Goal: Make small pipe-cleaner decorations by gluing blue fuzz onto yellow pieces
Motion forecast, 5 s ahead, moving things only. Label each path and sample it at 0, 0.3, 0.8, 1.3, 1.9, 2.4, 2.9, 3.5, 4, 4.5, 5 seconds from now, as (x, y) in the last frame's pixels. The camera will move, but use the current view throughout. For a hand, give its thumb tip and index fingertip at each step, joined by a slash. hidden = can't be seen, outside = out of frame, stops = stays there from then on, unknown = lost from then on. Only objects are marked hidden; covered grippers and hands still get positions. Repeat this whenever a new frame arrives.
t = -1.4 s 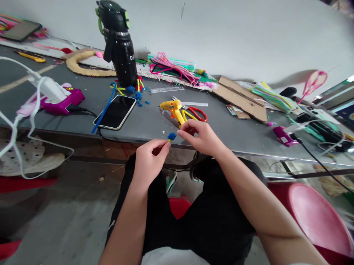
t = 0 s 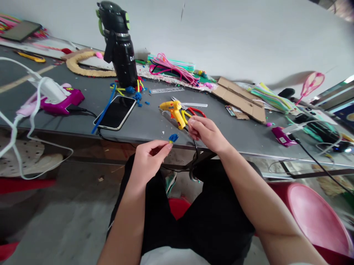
yellow pipe cleaner with blue fuzzy tip: (173, 139) (170, 139) (173, 141) (174, 142) (174, 143) (173, 144) (173, 142) (173, 140) (170, 138) (171, 138) (162, 141)
left hand: (171, 146)/(172, 146) (169, 145)/(170, 145) (171, 146)/(172, 148) (171, 147)/(173, 150) (172, 148)/(173, 150) (173, 149)/(174, 151) (172, 149)/(173, 150) (170, 146)/(171, 146) (167, 145)/(168, 145) (166, 144)/(169, 146) (163, 145)/(160, 154)
right hand: (188, 119)/(194, 131) (188, 130)/(188, 133) (181, 149)/(170, 129) (178, 147)/(170, 138) (182, 132)/(179, 136) (175, 146)/(171, 143) (177, 144)/(170, 135) (178, 156)/(167, 130) (185, 124)/(188, 134) (181, 135)/(171, 127) (173, 139)/(173, 141)

